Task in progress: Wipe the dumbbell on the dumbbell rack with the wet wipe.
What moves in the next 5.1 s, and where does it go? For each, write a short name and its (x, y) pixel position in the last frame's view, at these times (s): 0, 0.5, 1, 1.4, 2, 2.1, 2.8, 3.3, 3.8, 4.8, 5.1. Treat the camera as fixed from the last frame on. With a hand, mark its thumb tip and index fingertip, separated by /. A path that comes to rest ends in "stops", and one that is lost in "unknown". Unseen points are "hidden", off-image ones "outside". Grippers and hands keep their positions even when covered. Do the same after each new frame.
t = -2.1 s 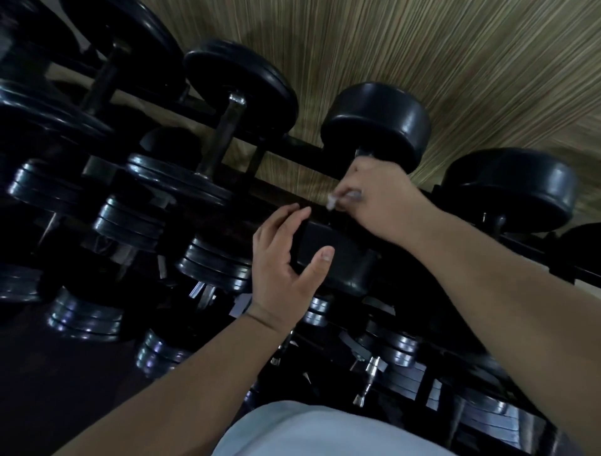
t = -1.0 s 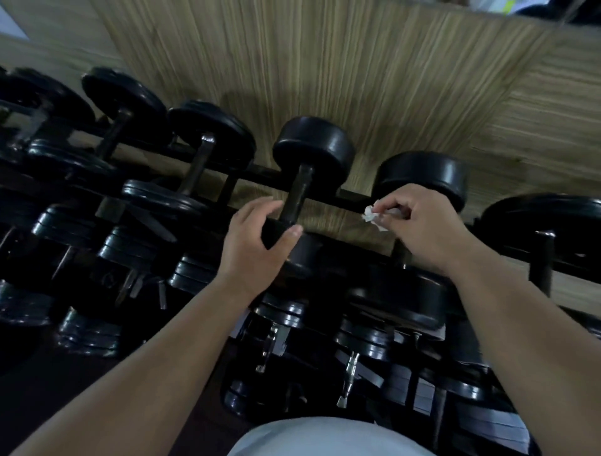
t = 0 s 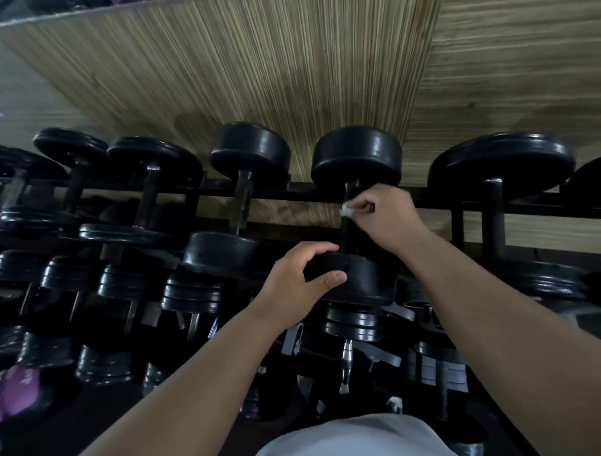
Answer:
crumpled white wet wipe: (348, 210) (350, 223) (354, 195) (342, 208) (337, 217) (336, 236) (381, 226) outside outside (501, 205) (501, 198)
left hand: (341, 272)/(337, 245) (341, 274)/(338, 247) (342, 273)/(339, 247) (341, 275)/(336, 248) (339, 276)/(334, 247) (338, 275)/(334, 247) (345, 268)/(338, 244) (577, 336)/(576, 284) outside (498, 203)/(490, 197) (494, 194)/(486, 186)
right hand: (353, 210)/(349, 207) (349, 225)/(353, 221) (359, 194)/(358, 190) (345, 204)/(342, 202) (339, 215)/(339, 213) (335, 235)/(339, 234) (386, 222)/(383, 223) outside outside (586, 271)/(589, 271) (586, 277)/(589, 271)

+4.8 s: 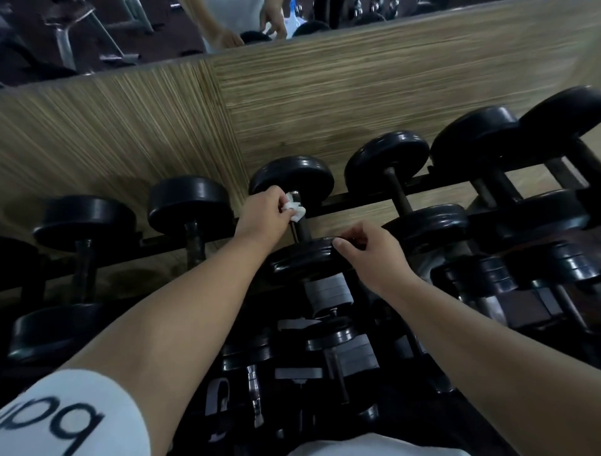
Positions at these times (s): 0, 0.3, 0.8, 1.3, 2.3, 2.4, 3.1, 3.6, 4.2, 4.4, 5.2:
crumpled white wet wipe: (295, 209) (298, 204) (300, 202) (303, 212) (305, 212) (305, 210) (304, 230) (303, 228) (300, 229) (306, 234) (385, 191)
left hand: (292, 208)/(285, 205) (290, 203)/(286, 199) (303, 212)/(302, 203) (298, 218)/(303, 214) (308, 209)/(308, 206) (308, 205)/(308, 204) (304, 225)/(305, 220) (298, 224)/(301, 221) (300, 221)/(299, 221) (302, 236)/(303, 233) (385, 181)/(384, 182)
right hand: (338, 237)/(344, 236) (339, 241)/(344, 236) (331, 248)/(337, 233) (327, 245)/(324, 236) (328, 245)/(324, 236) (328, 244)/(324, 236) (328, 244)/(324, 234) (331, 244)/(326, 234) (327, 249)/(327, 236) (328, 247)/(327, 233) (453, 208)/(450, 201)

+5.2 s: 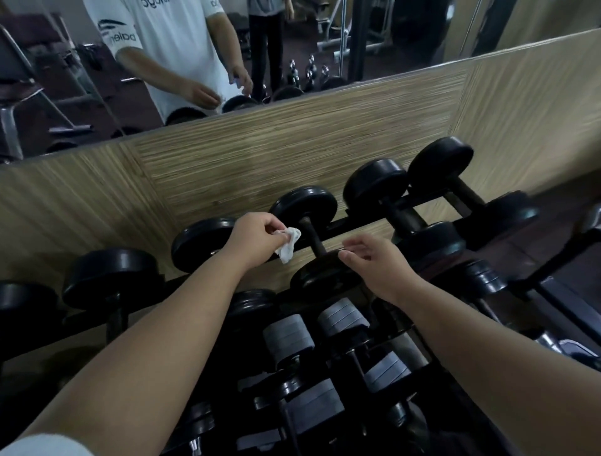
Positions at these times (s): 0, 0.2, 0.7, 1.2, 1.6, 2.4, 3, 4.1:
crumpled white wet wipe: (288, 243) (305, 236) (311, 235) (309, 234) (309, 234) (313, 230) (328, 223) (309, 232)
left hand: (287, 234)/(286, 235) (303, 226)/(301, 228) (310, 228)/(307, 227) (304, 229)/(306, 227) (310, 238)/(306, 228) (313, 229)/(313, 226) (327, 223)/(325, 217) (334, 254)/(325, 251)
right hand: (341, 252)/(341, 245) (364, 248)/(364, 246) (361, 247)/(362, 245) (365, 247)/(364, 244) (363, 250)/(363, 243) (360, 250)/(362, 243) (342, 231)/(339, 217) (311, 225)/(305, 224)

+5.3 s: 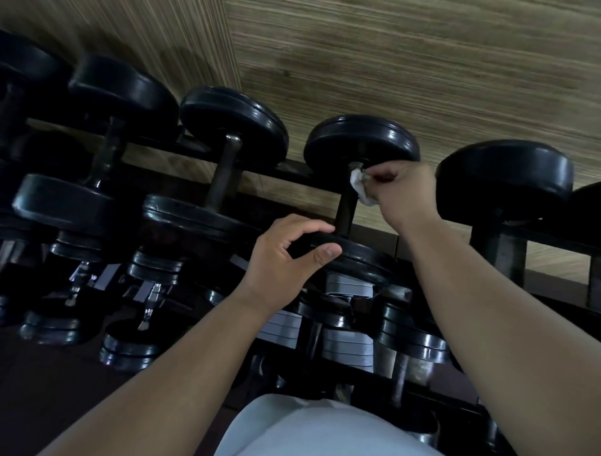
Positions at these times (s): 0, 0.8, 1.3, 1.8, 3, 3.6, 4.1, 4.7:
crumpled white wet wipe: (361, 185) (340, 229) (468, 233) (539, 279) (493, 272) (485, 266) (481, 259) (477, 270)
left hand: (336, 245)/(333, 229) (339, 246)/(338, 230) (465, 276)/(458, 248) (514, 317)/(501, 296) (525, 343)/(527, 299) (519, 344)/(525, 297) (514, 344)/(518, 294) (515, 346)/(519, 294)
right hand: (363, 175)/(364, 173) (342, 232)/(344, 228) (473, 230)/(479, 223) (545, 272)/(552, 271) (497, 276)/(499, 270) (492, 265)/(489, 263) (488, 266)/(484, 258) (484, 270)/(479, 263)

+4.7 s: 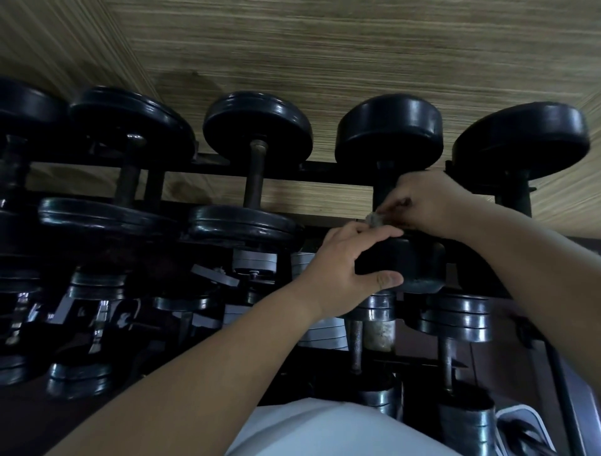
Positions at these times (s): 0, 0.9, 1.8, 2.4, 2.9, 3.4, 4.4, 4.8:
crumpled white wet wipe: (375, 220) (392, 205) (533, 363) outside outside outside (523, 187) (518, 233)
left hand: (399, 276)/(399, 231) (400, 275)/(407, 232) (425, 371)/(438, 337) (526, 374)/(537, 327) outside/(575, 238) (578, 284)/(565, 238) (579, 288)/(530, 243) (572, 288)/(526, 242)
right hand: (379, 218)/(377, 214) (397, 201)/(396, 194) (542, 362)/(540, 355) outside outside outside (535, 190)/(522, 179) (518, 236)/(513, 233)

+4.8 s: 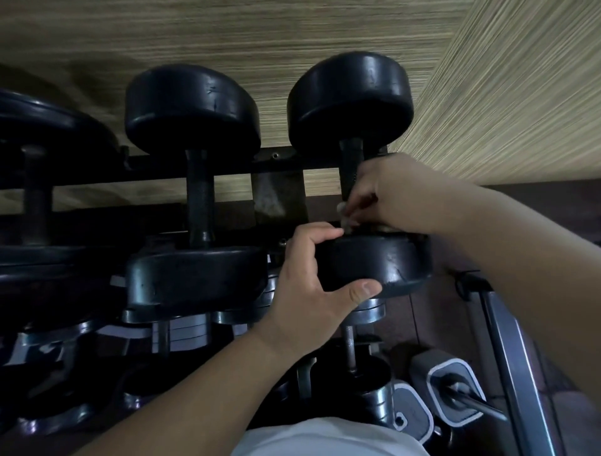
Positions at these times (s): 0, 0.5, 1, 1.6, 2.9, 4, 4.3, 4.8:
crumpled white wet wipe: (347, 217) (345, 210) (353, 218) (364, 213) (355, 217) (599, 431) outside outside
left hand: (374, 282)/(340, 231) (376, 281)/(340, 229) (374, 281)/(338, 231) (376, 282)/(343, 231) (385, 286)/(346, 237) (440, 388)/(429, 348) outside/(481, 417) outside
right hand: (344, 221)/(344, 217) (340, 210)/(348, 207) (354, 219)/(356, 214) (366, 211)/(370, 206) (358, 218)/(362, 212) (599, 424)/outside outside outside

